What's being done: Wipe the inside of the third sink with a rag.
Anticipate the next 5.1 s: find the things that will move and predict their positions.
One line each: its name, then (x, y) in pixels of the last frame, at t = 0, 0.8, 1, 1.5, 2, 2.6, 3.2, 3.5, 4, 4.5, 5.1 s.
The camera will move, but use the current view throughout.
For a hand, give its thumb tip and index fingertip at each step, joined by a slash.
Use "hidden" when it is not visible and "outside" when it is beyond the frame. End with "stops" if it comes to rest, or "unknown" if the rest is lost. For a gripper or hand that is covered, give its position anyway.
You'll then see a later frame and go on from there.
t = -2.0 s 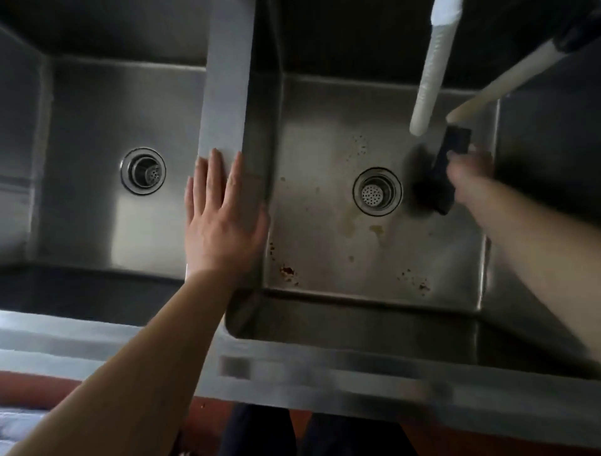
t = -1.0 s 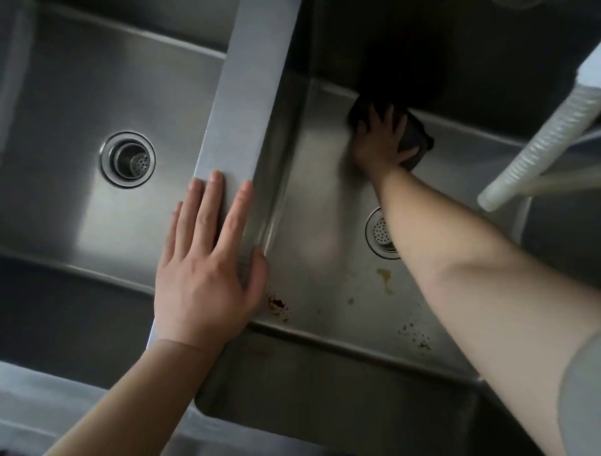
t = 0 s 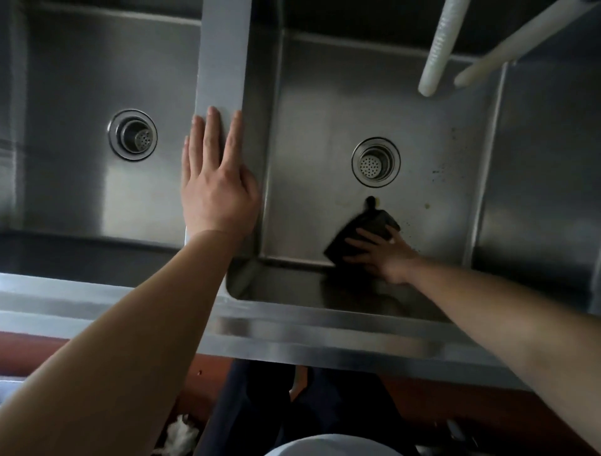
dark grey rag: (362, 239) (397, 208) (381, 187) (357, 243) (410, 264) (415, 251) (463, 89) (444, 204) (442, 230) (326, 174) (396, 109)
left hand: (239, 172)/(230, 112) (237, 172)/(231, 112) (238, 172)/(231, 112) (241, 173)/(232, 112) (367, 251)/(382, 237) (386, 273)/(407, 269) (459, 130)/(458, 110) (424, 242)/(424, 236) (432, 252)/(454, 228) (317, 205)/(328, 177) (418, 127)/(406, 99)
right hand: (359, 266)/(340, 255) (377, 237)/(373, 212) (340, 198)/(357, 173) (332, 269)/(332, 249) (546, 232)/(576, 186) (583, 235)/outside (591, 236)/outside (581, 239)/outside (591, 240)/outside (421, 244)/(450, 214) (404, 238)/(437, 194)

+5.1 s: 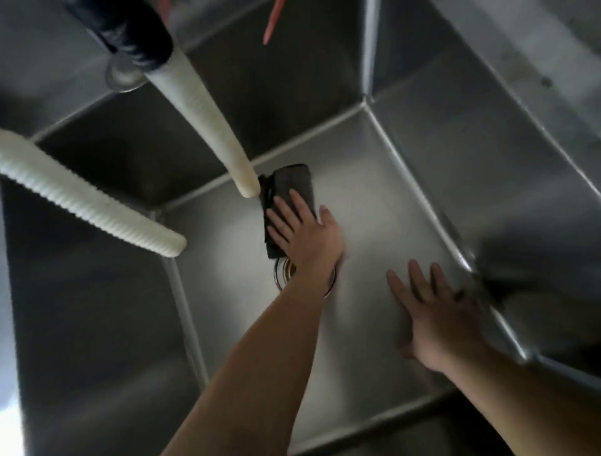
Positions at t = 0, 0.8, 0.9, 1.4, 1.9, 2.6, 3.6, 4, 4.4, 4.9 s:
dark grey rag: (287, 209) (367, 139) (367, 133) (470, 306) (480, 336) outside outside outside hidden hidden
left hand: (321, 209)/(292, 193) (395, 144)/(375, 130) (390, 151)/(373, 134) (490, 356)/(480, 303) (453, 383)/(482, 357) outside outside outside unknown
right hand: (395, 342)/(392, 265) (443, 378)/(436, 310) (464, 402)/(454, 343) outside outside outside outside outside unknown

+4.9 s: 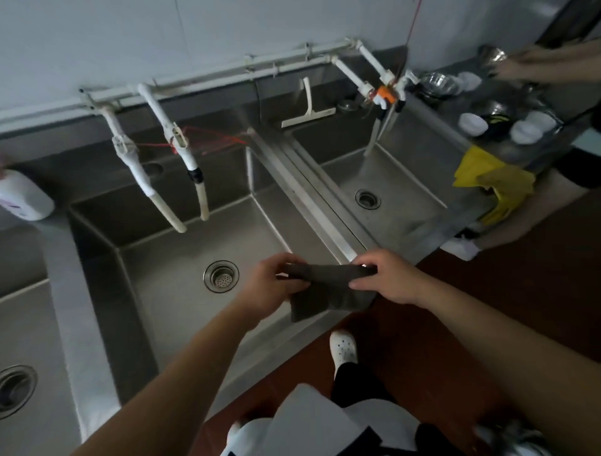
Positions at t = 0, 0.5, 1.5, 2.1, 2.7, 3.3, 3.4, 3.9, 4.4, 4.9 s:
dark grey rag: (329, 289) (344, 178) (327, 187) (289, 144) (330, 206) (279, 151) (287, 159) (350, 236) (306, 185) (359, 268)
left hand: (304, 285)/(307, 268) (326, 160)/(318, 145) (308, 209)/(291, 218) (308, 214)/(292, 221) (308, 239)/(286, 241) (312, 292)/(296, 297) (312, 292)/(297, 297) (310, 289)/(298, 294) (308, 292)/(309, 304) (314, 295)/(298, 283)
right hand: (347, 288)/(347, 278) (340, 182)/(338, 180) (325, 201)/(320, 180) (278, 158)/(277, 138) (327, 232)/(310, 216) (266, 169)/(260, 153) (275, 182)/(267, 164) (325, 257)/(327, 231) (289, 206)/(283, 184) (351, 292)/(337, 276)

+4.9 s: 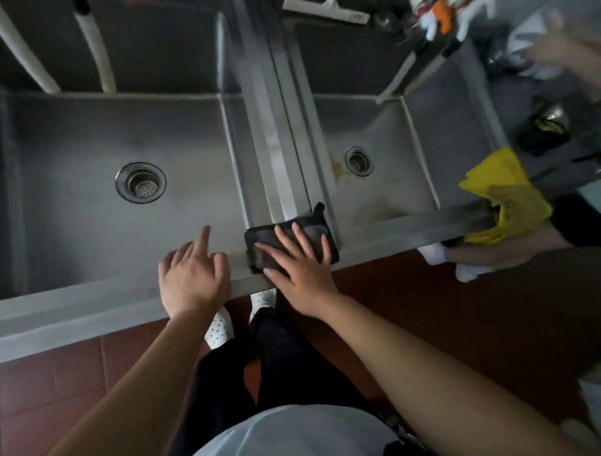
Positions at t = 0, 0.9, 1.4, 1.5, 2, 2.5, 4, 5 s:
dark grey rag: (291, 242) (351, 204) (393, 157) (375, 131) (295, 51) (340, 146) (306, 139) (306, 132)
left hand: (215, 255)/(207, 231) (318, 201)/(301, 172) (304, 105)/(283, 81) (305, 103)/(285, 77) (300, 107)/(281, 80) (304, 105)/(284, 83) (302, 83)/(282, 55) (302, 84)/(281, 57)
right hand: (266, 267)/(259, 241) (358, 211)/(345, 199) (389, 149)/(382, 152) (373, 123)/(365, 119) (290, 56)/(288, 45) (345, 133)/(334, 134) (299, 159)/(292, 148) (297, 149)/(289, 135)

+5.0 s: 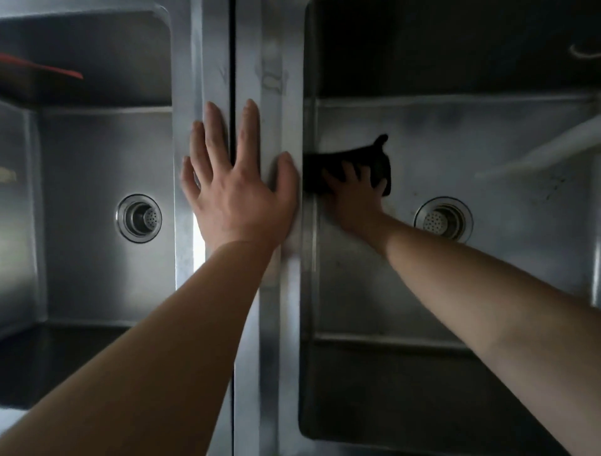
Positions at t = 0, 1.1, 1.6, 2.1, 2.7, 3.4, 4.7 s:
dark grey rag: (352, 171) (374, 286) (362, 376) (460, 406) (389, 272) (371, 260) (513, 288)
left hand: (283, 156)/(246, 102) (279, 157)/(243, 103) (276, 164)/(244, 105) (448, 433)/(478, 332) (377, 274)/(383, 251) (390, 280)/(386, 244) (520, 325)/(539, 296)
right hand: (328, 199)/(325, 172) (359, 303)/(359, 282) (356, 364)/(361, 349) (478, 410)/(459, 375) (503, 370)/(490, 362) (525, 364)/(512, 347) (587, 415)/(573, 398)

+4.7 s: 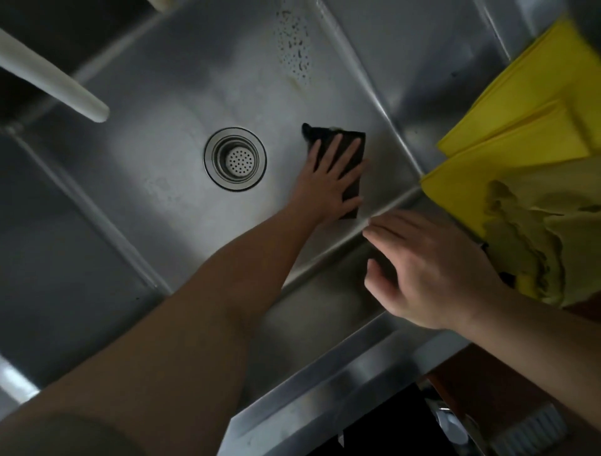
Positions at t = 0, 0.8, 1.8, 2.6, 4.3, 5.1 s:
dark grey rag: (335, 171) (147, 198) (284, 71) outside (363, 187) (183, 203)
left hand: (358, 199)/(360, 162) (172, 170)/(133, 173) (312, 67)/(288, 33) outside (375, 224)/(395, 198) (220, 191)/(196, 166)
right hand: (372, 261)/(375, 248) (311, 89)/(290, 8) outside outside (356, 296)/(348, 259) (359, 289)/(366, 272)

